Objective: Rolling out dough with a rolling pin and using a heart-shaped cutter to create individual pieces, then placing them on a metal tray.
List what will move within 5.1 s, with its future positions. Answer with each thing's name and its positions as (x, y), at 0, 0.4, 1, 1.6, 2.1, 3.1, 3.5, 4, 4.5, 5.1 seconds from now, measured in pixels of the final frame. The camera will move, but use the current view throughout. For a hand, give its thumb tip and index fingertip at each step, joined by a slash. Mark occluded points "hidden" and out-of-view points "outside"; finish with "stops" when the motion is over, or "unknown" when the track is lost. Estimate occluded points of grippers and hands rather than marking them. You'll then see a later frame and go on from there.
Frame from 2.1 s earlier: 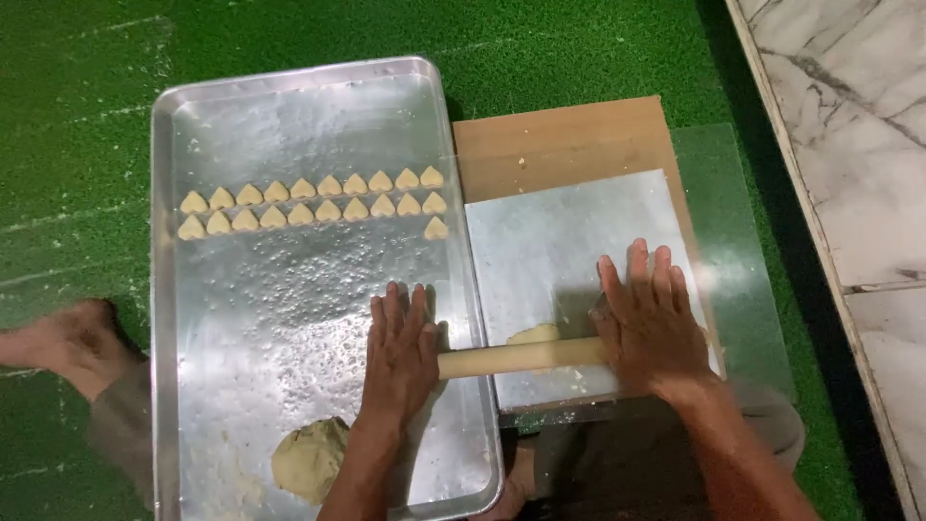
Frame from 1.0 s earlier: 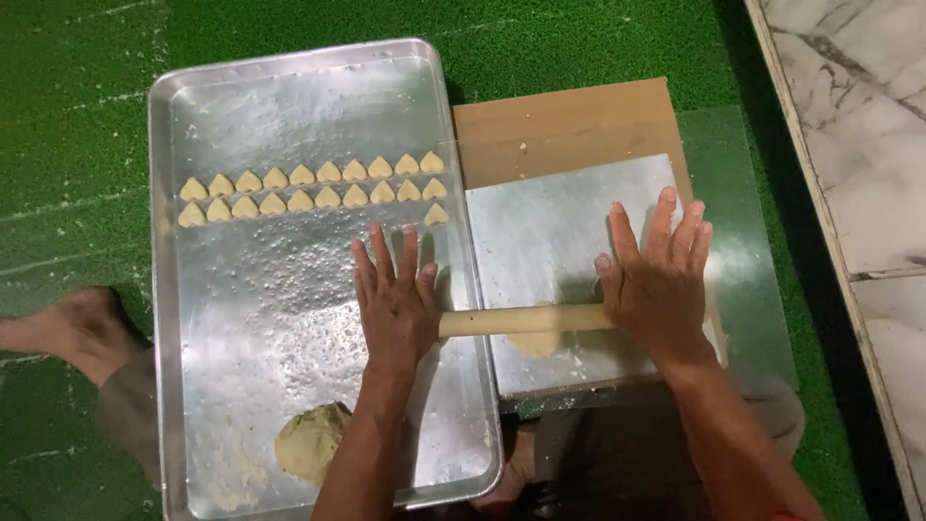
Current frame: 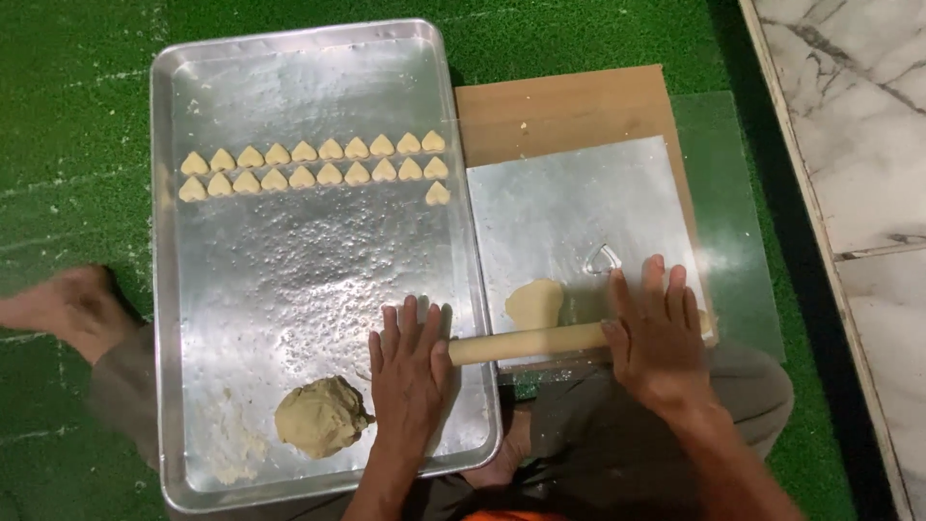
wooden rolling pin: (567, 339) (560, 301) (566, 314) (571, 321) (570, 281) (572, 320) (574, 325) (574, 291) (570, 271) (574, 299)
left hand: (439, 335)/(426, 300) (438, 247)/(417, 215) (444, 282)/(434, 252) (452, 300)/(438, 267) (457, 215)/(432, 186) (461, 289)/(440, 254) (465, 290)/(443, 254) (463, 244)/(436, 207) (453, 202)/(428, 172) (461, 268)/(437, 232)
right hand: (612, 313)/(623, 266) (601, 237)/(615, 190) (598, 274)/(609, 224) (605, 289)/(613, 237) (599, 211)/(619, 168) (596, 273)/(610, 225) (598, 271)/(611, 223) (600, 231)/(613, 185) (603, 198)/(615, 149) (594, 253)/(611, 205)

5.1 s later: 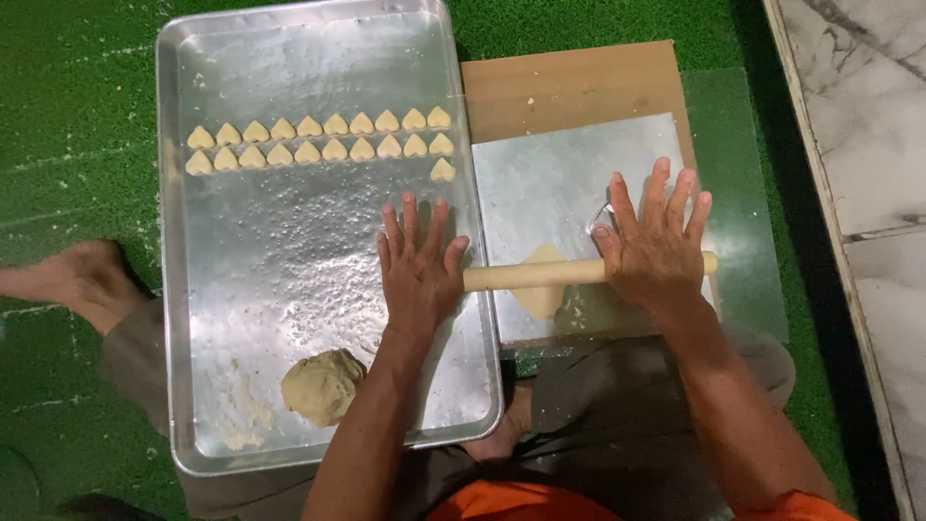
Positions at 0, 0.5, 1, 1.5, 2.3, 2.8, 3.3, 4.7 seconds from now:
wooden rolling pin: (577, 271) (580, 287) (571, 340) (540, 370) (536, 368) (538, 368) (551, 367) (551, 367)
small flattened dough sheet: (540, 289) (540, 289) (540, 289) (539, 285) (533, 291) (533, 306) (545, 304) (534, 262)
left hand: (466, 238)/(442, 203) (478, 282)/(454, 241) (456, 375)/(456, 345) (412, 506)/(418, 468) (417, 428)/(422, 385) (429, 427)/(428, 381) (523, 321)/(519, 294) (513, 265)/(511, 239)
right hand: (598, 225)/(616, 176) (604, 261)/(616, 212) (618, 374)/(616, 326) (576, 316)/(575, 294) (551, 285)/(554, 241) (555, 318)/(551, 306) (577, 295)/(560, 270) (551, 249)/(533, 225)

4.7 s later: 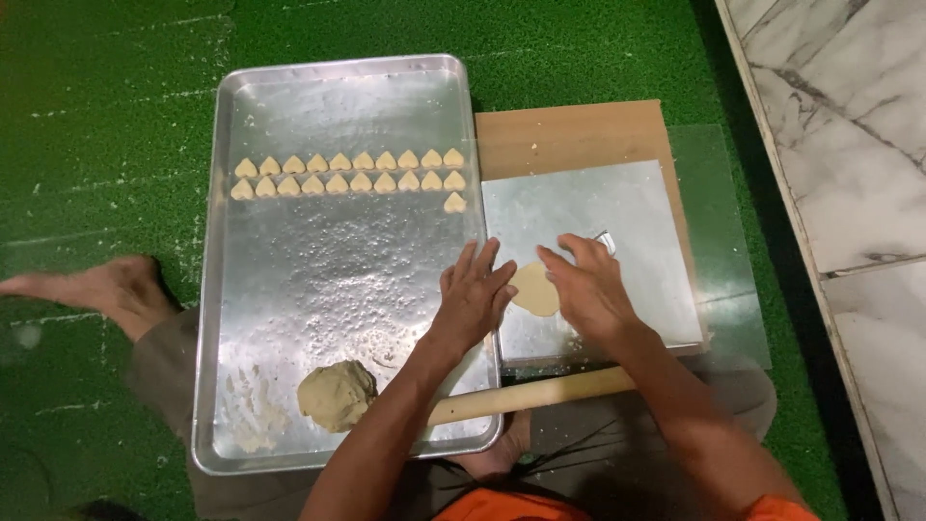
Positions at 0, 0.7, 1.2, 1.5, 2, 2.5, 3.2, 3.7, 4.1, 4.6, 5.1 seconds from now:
small flattened dough sheet: (535, 288) (528, 275) (544, 272) (552, 275) (536, 274) stops
metal heart-shaped cutter: (603, 243) (603, 243) (603, 243) (603, 247) (585, 250) (526, 270) (528, 270) (525, 269) (526, 265) (525, 268) (526, 274)
left hand: (515, 286)/(514, 264) (513, 306)/(505, 279) (524, 269)/(525, 252) (552, 297)/(559, 262) (518, 321)/(504, 280) (513, 290)/(511, 275) (511, 286)/(518, 264) (521, 275)/(521, 265) (521, 270)/(521, 256) (522, 275)/(520, 265) (520, 279)/(524, 262)
right hand: (550, 274)/(534, 252) (552, 286)/(547, 271) (570, 273)/(567, 267) (608, 266)/(612, 253) (590, 262)/(593, 259) (534, 282)/(539, 281) (536, 278)/(536, 259) (530, 271)/(532, 270) (541, 265)/(537, 276) (533, 256)/(538, 281) (543, 262)/(536, 259)

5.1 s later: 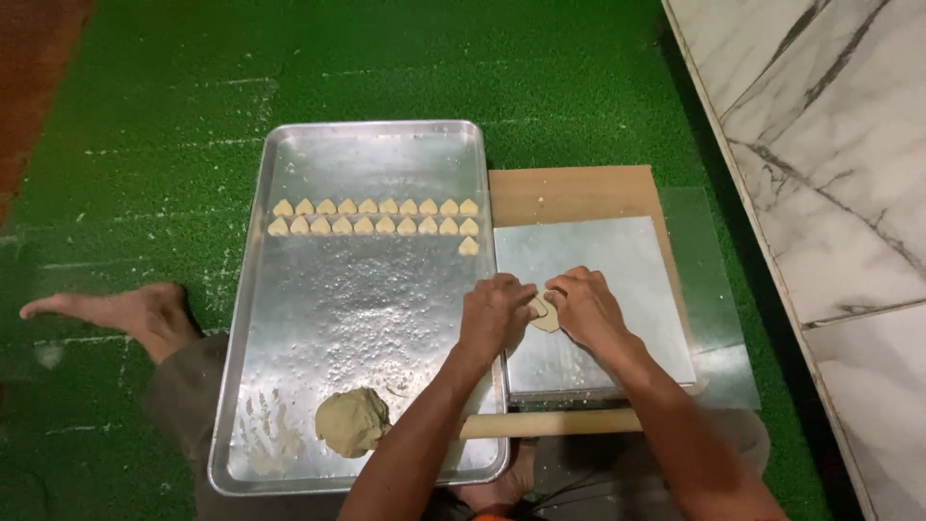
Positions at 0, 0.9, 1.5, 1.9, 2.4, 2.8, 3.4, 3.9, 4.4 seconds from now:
small flattened dough sheet: (544, 311) (540, 307) (542, 305) (544, 304) (547, 304) (546, 306) (538, 307) (538, 305) (540, 330)
metal heart-shaped cutter: (537, 305) (533, 307) (568, 277) (581, 288) (583, 297) (604, 296) hidden hidden (596, 291)
left hand: (532, 309)/(536, 293) (525, 324)/(528, 307) (520, 311)/(519, 291) (522, 309)/(524, 293) (524, 305)/(523, 293) (522, 289)/(523, 297) (520, 289)/(526, 294) (522, 296)/(530, 290) (528, 337)/(531, 340)
right hand: (552, 294)/(545, 292) (547, 317)/(540, 316) (577, 286)/(575, 286) (591, 298)/(588, 298) (593, 306)/(593, 306) (615, 307)/(613, 305) (548, 296)/(540, 290) (548, 295)/(538, 294) (553, 336)/(553, 342)

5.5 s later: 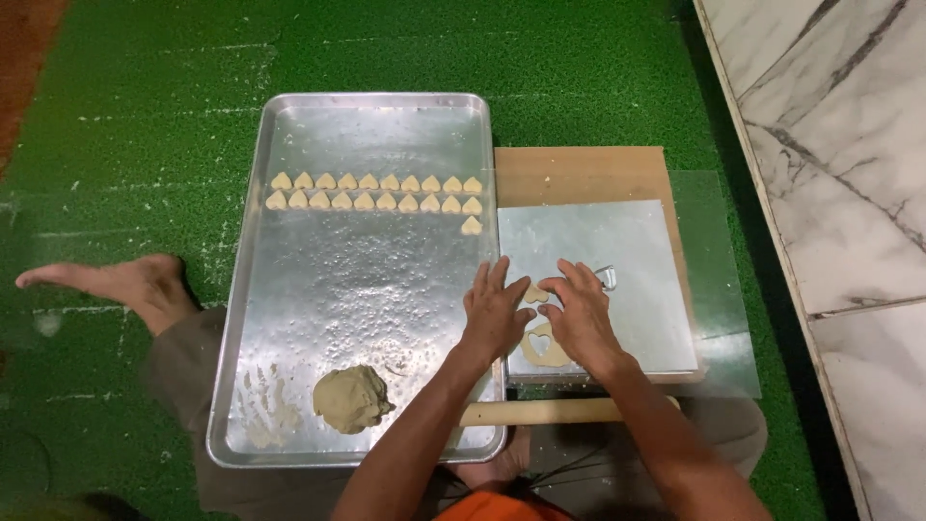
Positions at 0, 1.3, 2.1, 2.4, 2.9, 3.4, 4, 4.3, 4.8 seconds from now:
small flattened dough sheet: (547, 344) (547, 344) (547, 344) (547, 344) (547, 344) (547, 344) (560, 336) (553, 330) (554, 318)
heart-shaped dough piece: (534, 295) (472, 277) (449, 216) (450, 214) (452, 213) stops
left hand: (532, 312)/(529, 283) (472, 289)/(471, 270) (448, 229)/(443, 213) (448, 226)/(444, 213) (450, 227)/(444, 216) (449, 230)/(451, 210) (464, 274)/(465, 249) (521, 347)/(538, 310) (548, 308)/(550, 294)
right hand: (544, 307)/(539, 288) (580, 357)/(579, 347) (593, 363)/(594, 359) (589, 367)/(594, 359) (591, 366)/(597, 361) (587, 369)/(595, 359) (587, 360)/(588, 333) (577, 353)/(581, 317) (607, 299)/(609, 276)

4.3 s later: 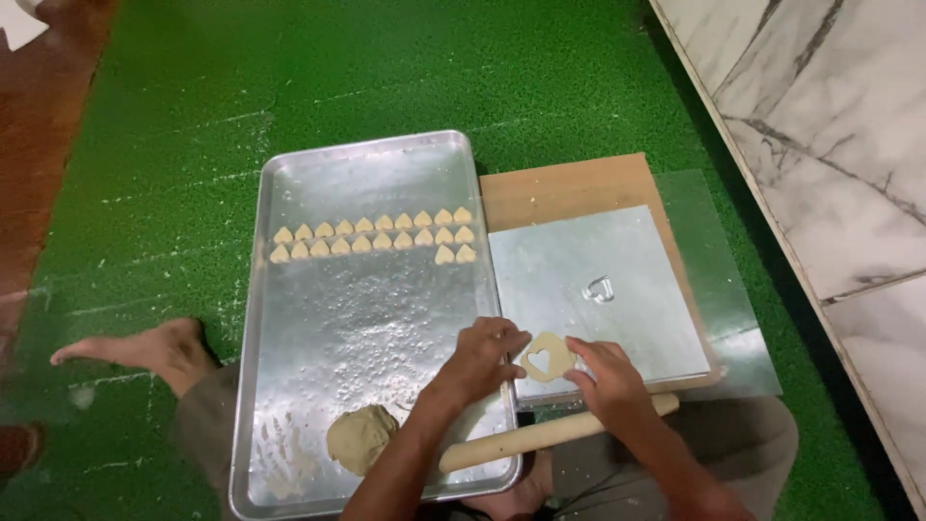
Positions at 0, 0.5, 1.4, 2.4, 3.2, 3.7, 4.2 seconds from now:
metal heart-shaped cutter: (598, 291) (598, 291) (597, 293) (556, 346) (560, 337) (600, 312) (584, 311)
left hand: (516, 379)/(528, 339) (538, 336)/(539, 321) (546, 334)/(550, 335) (525, 346)/(528, 330) (532, 348)/(533, 327) (518, 364)/(520, 332) (518, 356)/(520, 339)
right hand: (571, 379)/(569, 342) (594, 320)/(594, 297) (600, 302)/(596, 301) (569, 349)/(568, 350) (568, 346)/(566, 341) (606, 329)/(609, 327) (527, 368)/(536, 328)

